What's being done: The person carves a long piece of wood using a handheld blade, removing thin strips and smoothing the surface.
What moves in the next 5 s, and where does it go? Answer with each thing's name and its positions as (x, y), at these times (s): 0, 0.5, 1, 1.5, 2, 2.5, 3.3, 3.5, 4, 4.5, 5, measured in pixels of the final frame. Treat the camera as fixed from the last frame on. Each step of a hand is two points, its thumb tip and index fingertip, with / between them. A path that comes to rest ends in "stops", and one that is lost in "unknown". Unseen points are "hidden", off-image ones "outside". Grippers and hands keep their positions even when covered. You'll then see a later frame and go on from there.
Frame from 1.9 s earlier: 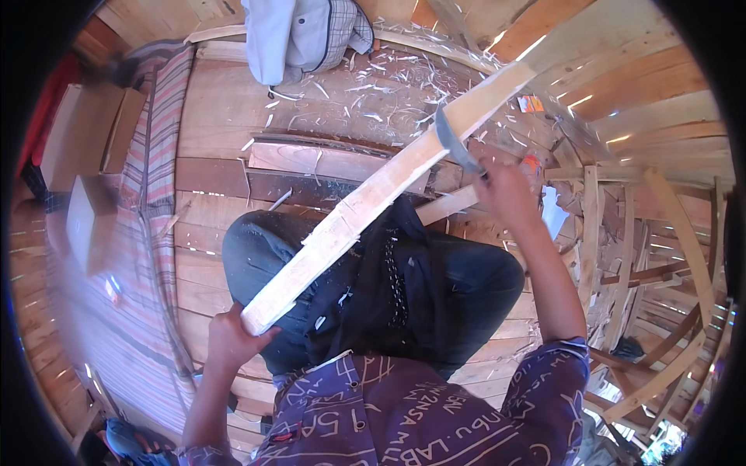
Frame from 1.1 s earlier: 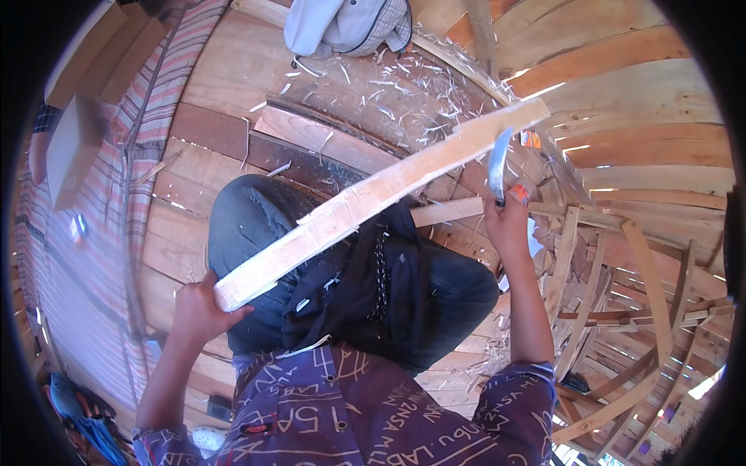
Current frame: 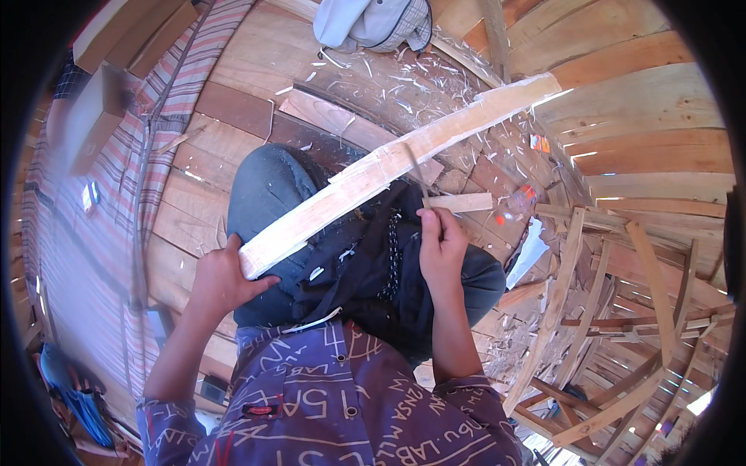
long pale wooden slat: (394, 161) (381, 152) (392, 166) (384, 167) (373, 152) (366, 133) (377, 140) (395, 154) (381, 138) (388, 149) (367, 135)
curved-blade knife: (420, 181) (383, 162) (426, 157) (510, 117) (392, 155) (433, 100) (427, 101) (525, 95) (412, 120) (516, 96) (422, 109)
left hand: (272, 281)/(238, 254) (277, 273)/(240, 256) (266, 277)/(238, 257) (239, 280)/(234, 262) (238, 280)/(233, 266) (245, 278)/(242, 261) (240, 277)/(240, 258) (243, 281)/(245, 256) (239, 277)/(240, 259) stops
right hand: (426, 212)/(424, 207) (411, 174)/(429, 178) (431, 190)/(446, 194) (507, 135)/(500, 154) (397, 170)/(426, 185) (455, 111)/(478, 133) (440, 110)/(461, 129) (526, 106)/(537, 129) (425, 131)/(446, 143) (514, 109)/(518, 132) (428, 118)/(452, 131)

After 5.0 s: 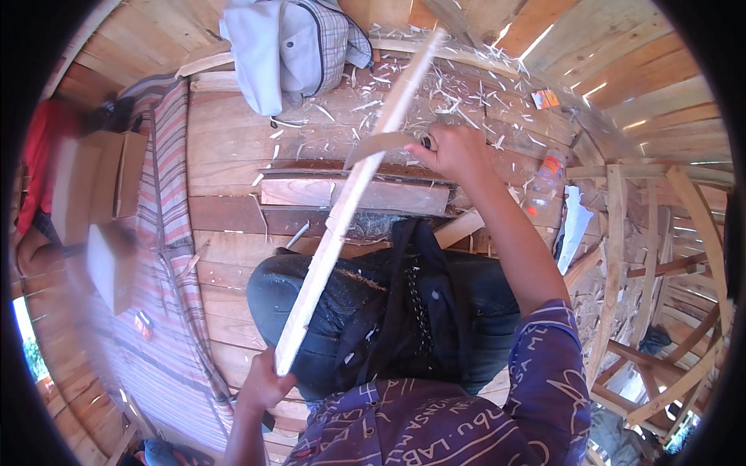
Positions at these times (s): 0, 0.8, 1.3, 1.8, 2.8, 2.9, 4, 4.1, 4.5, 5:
long pale wooden slat: (356, 186) (348, 174) (356, 181) (373, 175) (363, 193) (362, 195) (350, 179) (349, 182) (361, 185) (356, 182)
curved-blade knife: (394, 141) (397, 125) (386, 117) (488, 114) (391, 203) (390, 199) (379, 155) (379, 155) (394, 144) (374, 181)
left hand: (289, 375)/(284, 359) (294, 369)/(288, 352) (292, 369)/(286, 353) (289, 372)/(284, 352) (299, 374)/(283, 358) (300, 373)/(283, 357) (309, 365)/(288, 354) stops
right hand: (404, 150)/(438, 147) (405, 147)/(437, 156) (413, 115)/(441, 114) (490, 138)/(496, 161) (401, 224)/(430, 224) (404, 212)/(435, 211) (401, 166)/(438, 163) (396, 166)/(434, 164) (408, 160)/(436, 173) (408, 185)/(439, 183)

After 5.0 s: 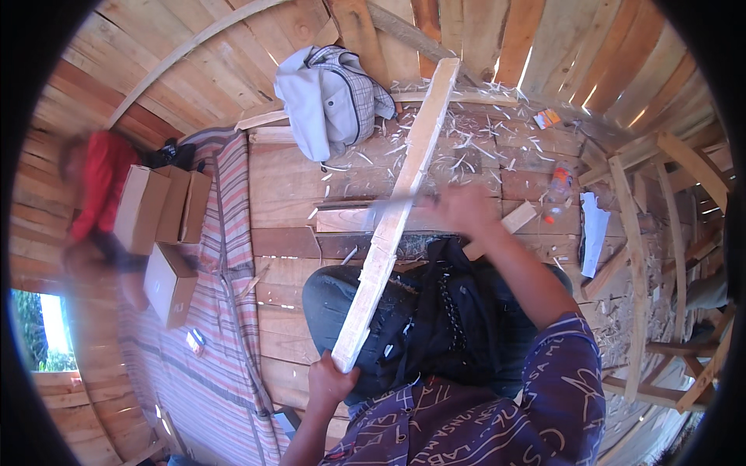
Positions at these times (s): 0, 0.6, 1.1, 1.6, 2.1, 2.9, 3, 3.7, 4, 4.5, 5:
long pale wooden slat: (396, 209) (401, 200) (400, 198) (395, 211) (407, 256) (412, 256) (408, 256) (413, 248) (420, 246) (420, 243) (442, 266)
curved-blade knife: (408, 202) (416, 207) (457, 158) (455, 179) (393, 240) (418, 250) (416, 246) (405, 235) (582, 148) (506, 181) (513, 203)
left hand: (357, 365)/(337, 359) (353, 365)/(335, 359) (350, 366)/(334, 360) (326, 369)/(329, 366) (335, 397)/(338, 397) (355, 402)/(354, 403) (359, 400)/(358, 401) (357, 403)/(357, 402) (359, 401)/(357, 400) (365, 399)/(363, 398) (365, 394)/(339, 383)
right hand: (434, 201)/(460, 199) (427, 217)/(452, 219) (466, 177)/(480, 190) (468, 198)/(471, 203) (412, 249)/(436, 252) (431, 260)/(461, 256) (435, 240)/(465, 240) (445, 219)/(469, 220) (571, 161)/(581, 178) (513, 201)/(515, 224) (475, 223)/(485, 233)

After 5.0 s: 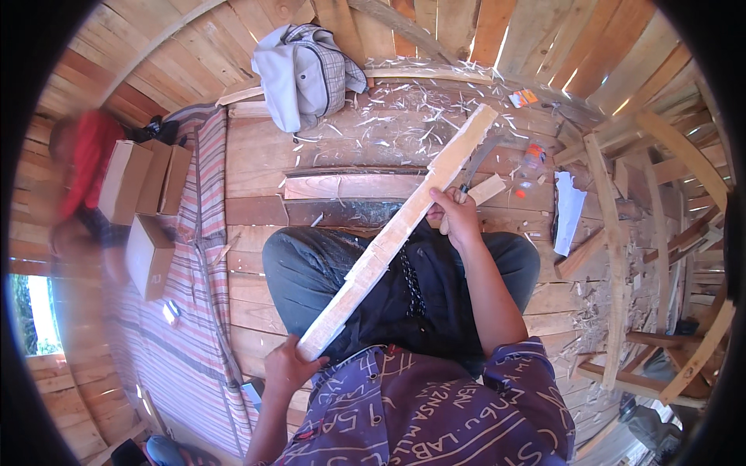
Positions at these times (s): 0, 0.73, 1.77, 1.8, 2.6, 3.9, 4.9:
long pale wooden slat: (399, 230) (396, 237) (395, 248) (389, 249) (368, 216) (395, 245) (401, 242)
curved-blade knife: (472, 169) (472, 172) (473, 186) (471, 185) (424, 169) (412, 216) (400, 224)
left hand: (325, 361)/(299, 348) outside (302, 365)/(283, 346) (302, 370)/(286, 352) (309, 371)/(306, 358) (306, 358)/(295, 347) (311, 353)/(300, 345)
right hand: (433, 188)/(444, 199) (432, 191)/(447, 202) (442, 188)/(457, 197) (442, 188)/(456, 197) (406, 203)/(413, 214) (426, 238)/(436, 240) (407, 252)/(415, 243)

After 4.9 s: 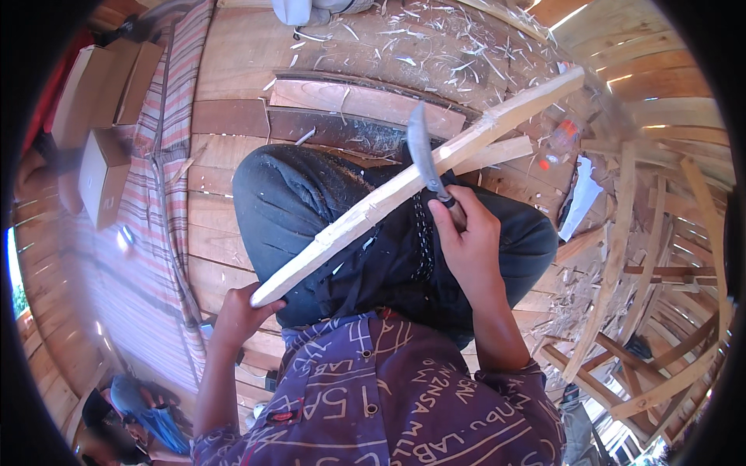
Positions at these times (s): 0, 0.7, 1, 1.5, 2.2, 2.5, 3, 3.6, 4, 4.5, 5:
long pale wooden slat: (408, 183) (390, 172) (382, 158) (398, 152) (400, 145) (385, 144) (378, 139) (388, 145) (384, 141) (371, 138) (382, 135)
curved-blade knife: (428, 169) (375, 184) (383, 158) (471, 110) (386, 164) (378, 154) (387, 138) (466, 84) (366, 160) (397, 136) (363, 153)
left hand: (283, 305)/(270, 293) (294, 308)/(278, 299) (300, 308)/(286, 296) (302, 306)/(288, 294) (300, 305)/(287, 296) (301, 303)/(285, 294) (306, 300)/(294, 293) stops
right hand: (431, 208)/(441, 198) (400, 205)/(423, 206) (404, 174)/(431, 173) (477, 139)/(494, 151) (407, 184)/(437, 184) (400, 171)/(429, 168) (403, 151)/(433, 150) (472, 100)/(495, 115) (386, 174)/(417, 177) (412, 150)/(442, 150) (384, 171)/(413, 176)

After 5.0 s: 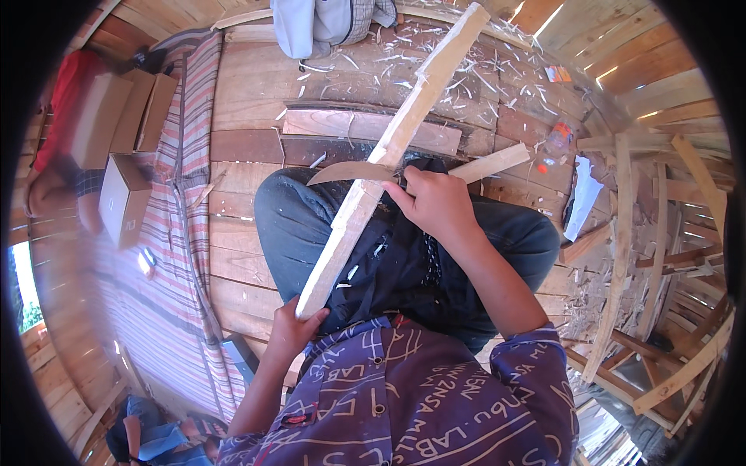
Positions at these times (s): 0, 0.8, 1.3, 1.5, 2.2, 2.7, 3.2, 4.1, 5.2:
curved-blade knife: (368, 171) (403, 153) (400, 145) (400, 146) (372, 161) (394, 142) (380, 156) (413, 138) (428, 127)
right hand: (388, 185)/(416, 188) (414, 169)/(436, 185) (411, 160)/(442, 160) (412, 158)/(443, 167) (396, 170)/(428, 172) (401, 161)/(421, 181) (400, 166)/(431, 173) (421, 154)/(448, 158) (439, 140)/(458, 145)

